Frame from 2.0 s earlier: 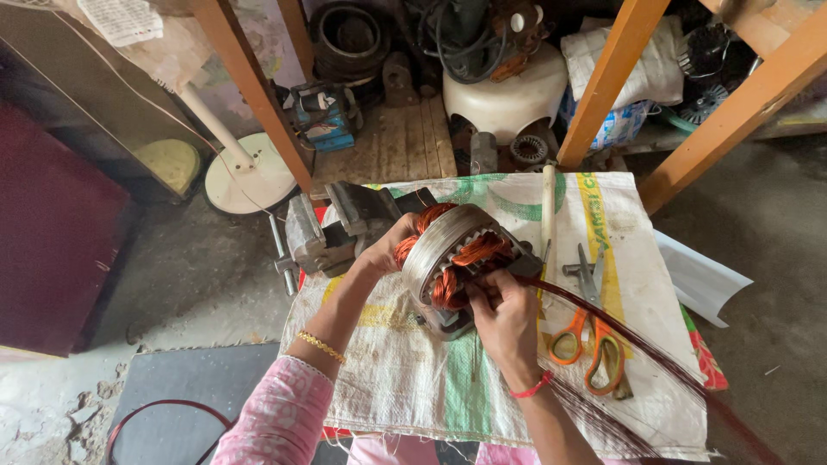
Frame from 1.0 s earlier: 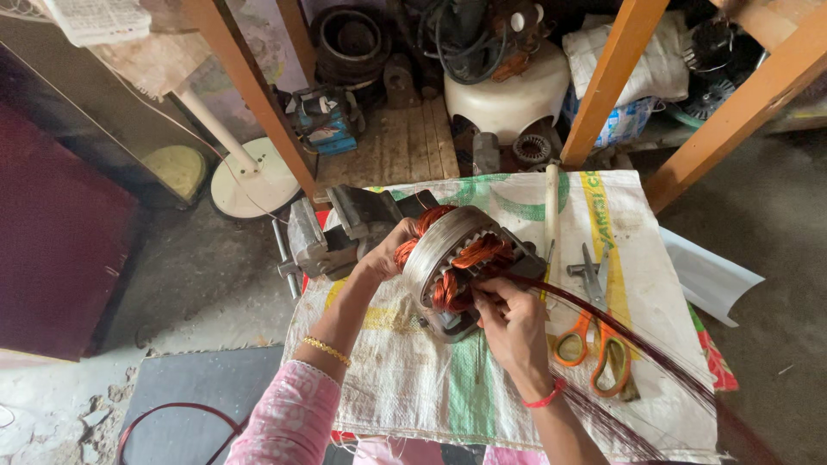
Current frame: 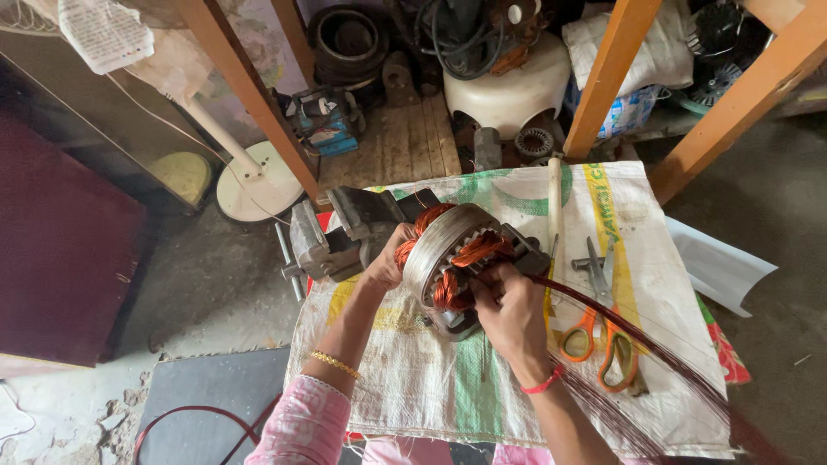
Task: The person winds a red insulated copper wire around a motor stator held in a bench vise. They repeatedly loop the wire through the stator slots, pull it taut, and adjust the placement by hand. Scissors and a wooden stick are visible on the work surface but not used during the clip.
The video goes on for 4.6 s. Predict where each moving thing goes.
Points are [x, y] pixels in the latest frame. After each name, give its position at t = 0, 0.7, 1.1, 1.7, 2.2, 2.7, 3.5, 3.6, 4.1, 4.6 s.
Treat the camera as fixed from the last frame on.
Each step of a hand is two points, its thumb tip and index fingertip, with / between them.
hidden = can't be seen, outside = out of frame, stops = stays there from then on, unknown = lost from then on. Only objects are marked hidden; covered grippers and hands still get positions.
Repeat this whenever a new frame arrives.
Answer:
bundle of red insulated copper wire: [610, 315] [606, 315] [606, 321] [602, 325] [600, 330] [607, 327] [599, 328] stops
left hand: [427, 256]/[425, 237] [434, 263]/[436, 254] [424, 255]/[422, 241] [423, 271]/[420, 241] [430, 268]/[428, 243] [431, 264]/[430, 238] [425, 261]/[419, 239] [423, 266]/[417, 243] [432, 255]/[424, 251] [431, 240]/[437, 230]
right hand: [475, 282]/[479, 281] [477, 303]/[465, 282] [471, 303]/[465, 283] [475, 310]/[466, 283] [471, 297]/[466, 279] [467, 290]/[461, 271] [468, 291]/[475, 291] [471, 292]/[479, 296] [470, 293]/[467, 278] [471, 291]/[462, 273]

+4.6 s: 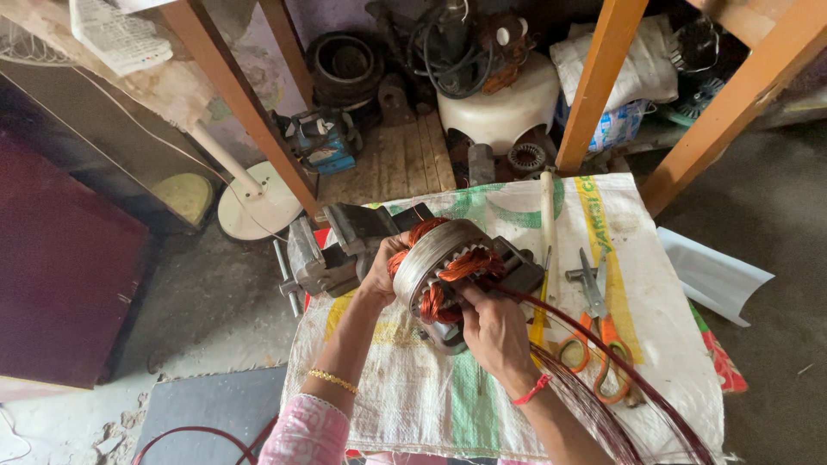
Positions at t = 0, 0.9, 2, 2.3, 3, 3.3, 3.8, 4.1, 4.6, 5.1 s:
bundle of red insulated copper wire: [589, 335] [591, 335] [596, 343] [599, 342] [596, 348] [597, 348] [597, 349] [598, 357] [597, 349] [592, 347]
left hand: [426, 252]/[432, 241] [424, 253]/[427, 253] [425, 255]/[428, 253] [426, 259]/[429, 252] [427, 254]/[430, 249] [432, 254]/[431, 252] [427, 256]/[431, 257] [434, 262]/[435, 255] [448, 249]/[445, 237] [448, 252]/[451, 239]

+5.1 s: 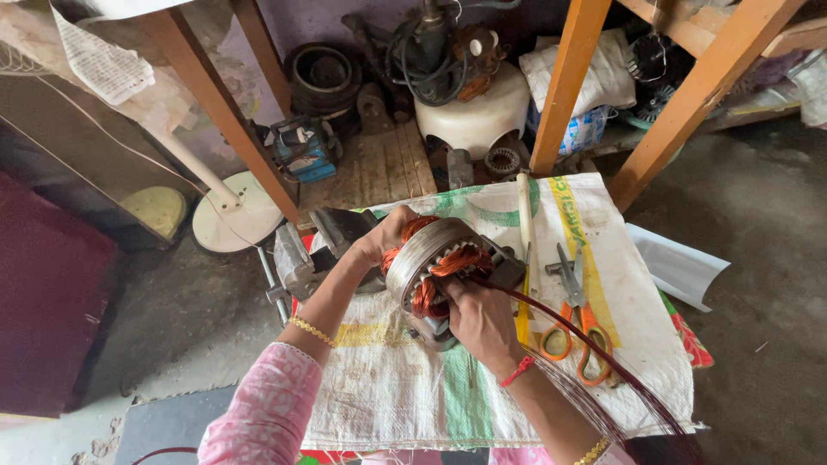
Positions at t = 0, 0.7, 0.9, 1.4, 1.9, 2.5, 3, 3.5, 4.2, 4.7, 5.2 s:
left hand: [434, 247]/[436, 236] [425, 256]/[420, 248] [416, 253]/[423, 239] [423, 250]/[432, 232] [421, 248]/[429, 227] [426, 242]/[431, 230] [422, 244]/[433, 234] [416, 256]/[422, 247] [413, 251]/[422, 245] [418, 249]/[427, 241] [415, 253]/[420, 247]

